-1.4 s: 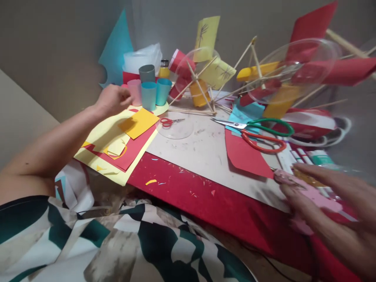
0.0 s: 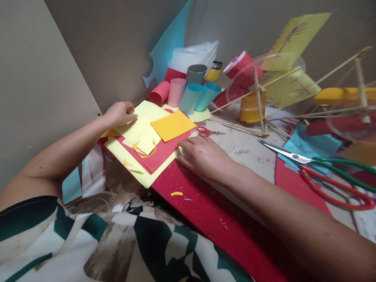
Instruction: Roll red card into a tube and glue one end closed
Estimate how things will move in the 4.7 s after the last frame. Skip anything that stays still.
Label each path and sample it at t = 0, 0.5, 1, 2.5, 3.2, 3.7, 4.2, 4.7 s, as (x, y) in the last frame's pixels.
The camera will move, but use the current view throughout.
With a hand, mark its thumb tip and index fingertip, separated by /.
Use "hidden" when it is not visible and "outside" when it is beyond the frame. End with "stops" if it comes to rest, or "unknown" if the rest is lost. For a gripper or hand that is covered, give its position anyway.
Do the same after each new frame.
bunch of yellow paper scraps: (145, 146) (145, 146) (141, 151) (140, 160) hidden hidden hidden hidden
left hand: (136, 117)/(133, 113) (122, 130)/(122, 124) (112, 134)/(117, 128) (137, 184)/(148, 170) (176, 214)/(190, 204) (135, 191)/(146, 178) (140, 71)/(145, 59) (164, 117)/(164, 113)
right hand: (180, 153)/(183, 155) (167, 141)/(171, 138) (150, 161)/(150, 152) (157, 159)/(153, 147) (172, 146)/(168, 139) (218, 155)/(217, 144) (180, 170)/(178, 157) (204, 151)/(196, 150)

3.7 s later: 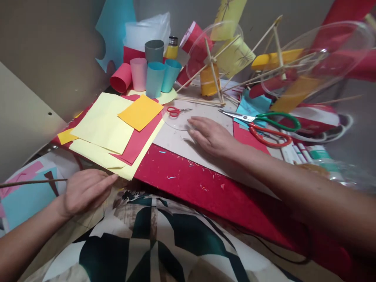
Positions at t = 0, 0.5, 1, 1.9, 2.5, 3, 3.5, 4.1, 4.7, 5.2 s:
red card piece with curved cutouts: hidden hidden hidden hidden hidden hidden hidden (121, 103) (117, 103) (101, 112)
golden yellow paper square: (140, 112) (140, 112) (141, 114) (145, 109) (148, 142) (145, 132) (157, 133) (201, 141) (202, 143) (197, 145)
pale yellow paper sheets: (105, 122) (105, 122) (105, 122) (105, 122) (110, 134) (109, 142) (125, 147) (172, 155) (171, 159) (168, 160)
left hand: (116, 191)/(125, 173) (81, 49)/(85, 34) (131, 105)/(131, 101) (130, 101)/(132, 86) (107, 108)/(106, 98) (101, 111)/(101, 103) (101, 111)/(101, 105) (114, 109)/(116, 103) (105, 110)/(100, 107) (95, 119)/(91, 124)
right hand: (188, 132)/(186, 122) (158, 155)/(154, 143) (176, 131)/(170, 133) (148, 113)/(148, 115) (149, 140)/(149, 137) (149, 133)/(147, 129) (157, 131)/(161, 122) (201, 141)/(208, 128) (202, 142)/(206, 130) (199, 145)/(201, 130)

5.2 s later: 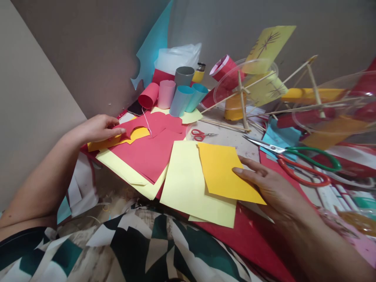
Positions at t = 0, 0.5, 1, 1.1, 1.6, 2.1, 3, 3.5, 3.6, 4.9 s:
red card tube: (149, 96) (149, 96) (149, 96) (149, 96) (151, 91) (152, 88) (143, 78) (235, 140) (239, 146) (248, 157)
red card piece with curved cutouts: (132, 125) (130, 92) (140, 101) (162, 116) (192, 151) (210, 171) (229, 186) (220, 188) (222, 190) (220, 196)
golden yellow paper square: (227, 172) (198, 160) (156, 141) stops
pale yellow paper sheets: (192, 183) (165, 173) (139, 156) stops
left hand: (126, 132)/(119, 135) (112, 113)/(117, 116) (137, 110)/(137, 110) (154, 121)/(153, 121) (154, 108)/(150, 108) (154, 99)/(150, 95) (135, 83)/(131, 84) (232, 130)/(218, 128) (237, 135)/(224, 134) (302, 163)/(275, 151)
right hand: (231, 173)/(231, 156) (202, 156)/(202, 140) (182, 128)/(181, 122) (184, 126)/(177, 131) (215, 150)/(219, 153) (233, 172)/(238, 177) (247, 168)/(257, 185) (240, 175)/(249, 192) (242, 175)/(250, 191) (252, 174)/(246, 179)

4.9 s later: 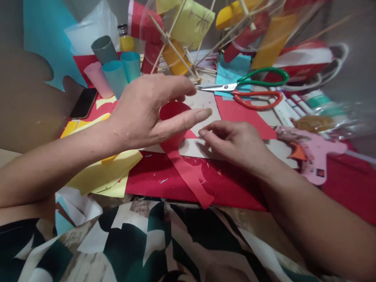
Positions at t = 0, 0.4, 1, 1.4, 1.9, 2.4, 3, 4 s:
red card tube: (173, 125) (166, 125) (170, 125) (172, 125) (177, 121) (184, 121) (184, 120) (156, 104)
red card piece with curved cutouts: (185, 167) (167, 162) (179, 165) (180, 166) (183, 167) (182, 166) (182, 168) (185, 158)
left hand: (207, 112)/(193, 106) (150, 117)/(155, 116) (153, 136)/(158, 133) (153, 138)/(158, 138) (153, 137)/(158, 137) (155, 138)/(158, 138) (155, 136)/(171, 111) (138, 113)/(137, 106)
right hand: (201, 133)/(201, 139) (208, 124)/(205, 128) (186, 141)/(174, 115) (180, 132)/(170, 133) (177, 130)/(175, 134) unknown

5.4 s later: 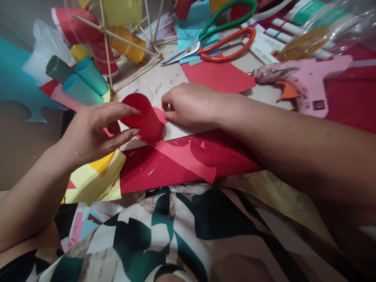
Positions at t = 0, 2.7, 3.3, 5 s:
red card tube: (142, 117) (209, 92) (168, 100) (143, 114)

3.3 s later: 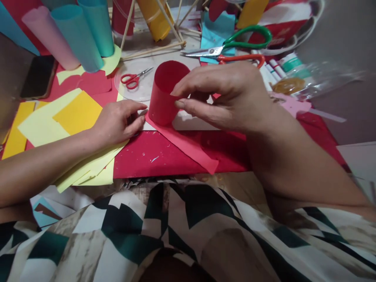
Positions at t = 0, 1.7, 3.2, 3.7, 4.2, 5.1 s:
red card tube: (167, 93) (148, 96) (162, 93) (166, 100) stops
left hand: (145, 116)/(147, 109) (186, 113)/(179, 101) (171, 113)/(166, 102) (173, 56)/(166, 35) (146, 116)/(145, 117) (140, 120)/(143, 123)

